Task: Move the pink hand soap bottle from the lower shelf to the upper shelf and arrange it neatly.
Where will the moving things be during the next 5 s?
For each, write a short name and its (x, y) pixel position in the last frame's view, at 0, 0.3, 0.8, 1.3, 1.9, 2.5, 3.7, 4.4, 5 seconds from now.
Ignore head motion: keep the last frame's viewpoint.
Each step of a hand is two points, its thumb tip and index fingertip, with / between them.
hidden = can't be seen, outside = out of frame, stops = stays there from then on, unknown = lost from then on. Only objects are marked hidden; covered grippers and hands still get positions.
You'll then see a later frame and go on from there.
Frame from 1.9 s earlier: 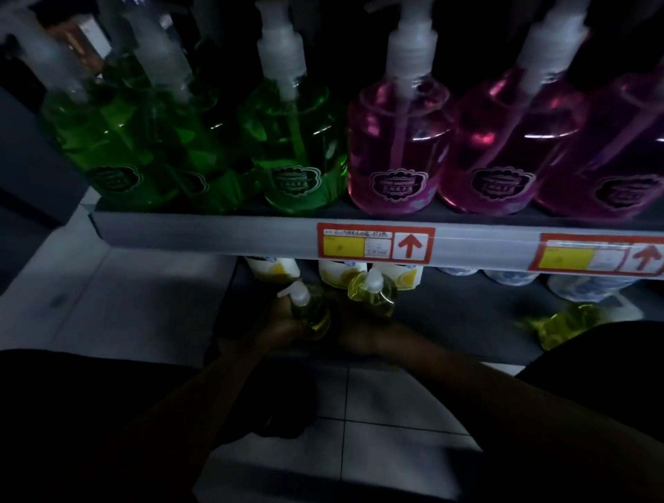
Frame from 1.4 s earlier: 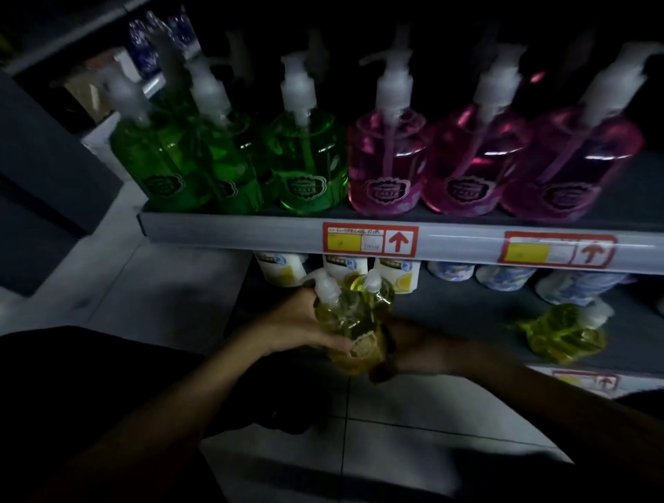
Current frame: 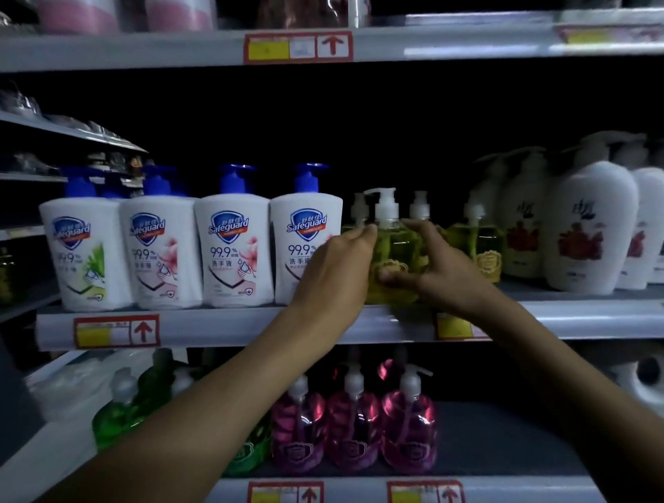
yellow hand soap pump bottle: (392, 259) (378, 260) hidden hidden hidden (377, 253) stops
yellow hand soap pump bottle: hidden hidden hidden outside outside (436, 476) (437, 257) (443, 253) hidden
left hand: (354, 260)/(375, 211) (338, 269)/(360, 214) outside outside outside outside/(442, 495) (397, 242)/(394, 212) (468, 258)/(467, 209) outside
right hand: (379, 274)/(399, 218) (371, 280)/(385, 215) outside outside outside outside/(427, 410) (495, 203)/(483, 192) (456, 255)/(455, 219) outside

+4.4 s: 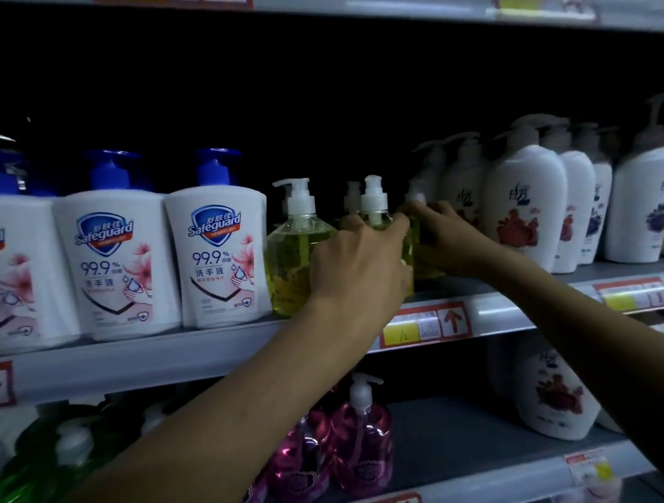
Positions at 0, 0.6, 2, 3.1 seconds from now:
yellow hand soap pump bottle: (384, 249) hidden hidden (387, 266)
yellow hand soap pump bottle: outside outside outside (530, 233)
left hand: (410, 253)/(406, 199) outside outside (400, 231)/(388, 184)
right hand: (400, 249)/(396, 211) outside outside (490, 262)/(540, 186)

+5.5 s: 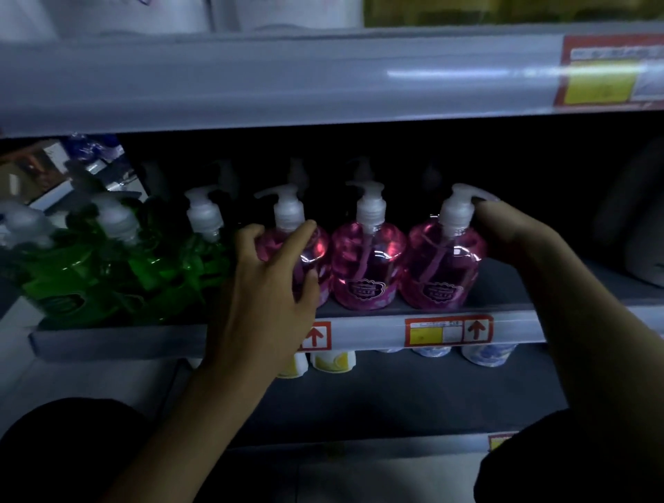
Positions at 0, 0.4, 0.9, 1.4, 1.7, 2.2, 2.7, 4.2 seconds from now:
left hand: (315, 271)/(310, 219) (316, 279)/(315, 212) (285, 286)/(321, 220) (179, 265)/(181, 225) (149, 294)/(144, 221) (32, 259)/(48, 215) (83, 277)/(87, 227) outside
right hand: (445, 210)/(441, 216) (444, 232)/(442, 208) (343, 289)/(339, 226) (300, 279)/(287, 231) (204, 294)/(173, 223) (194, 289)/(161, 221) (133, 290)/(89, 225) unknown

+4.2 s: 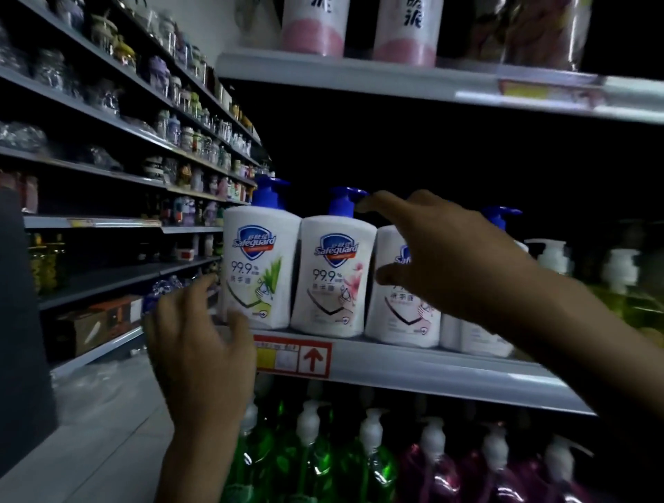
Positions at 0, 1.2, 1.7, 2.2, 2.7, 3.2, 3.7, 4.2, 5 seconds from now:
left hand: (239, 305)/(212, 272) (421, 355)/(419, 312) (611, 288)/(604, 244) (612, 302)/(586, 268) (610, 308)/(588, 266) (610, 328)/(603, 285) outside/(522, 455) outside/(519, 459) outside/(526, 469)
right hand: (375, 276)/(360, 193) (493, 319)/(478, 221) (630, 304)/(605, 264) (660, 306)/(646, 268) outside/(661, 285) outside outside/(555, 463) (544, 450)/(541, 454) outside/(603, 501)

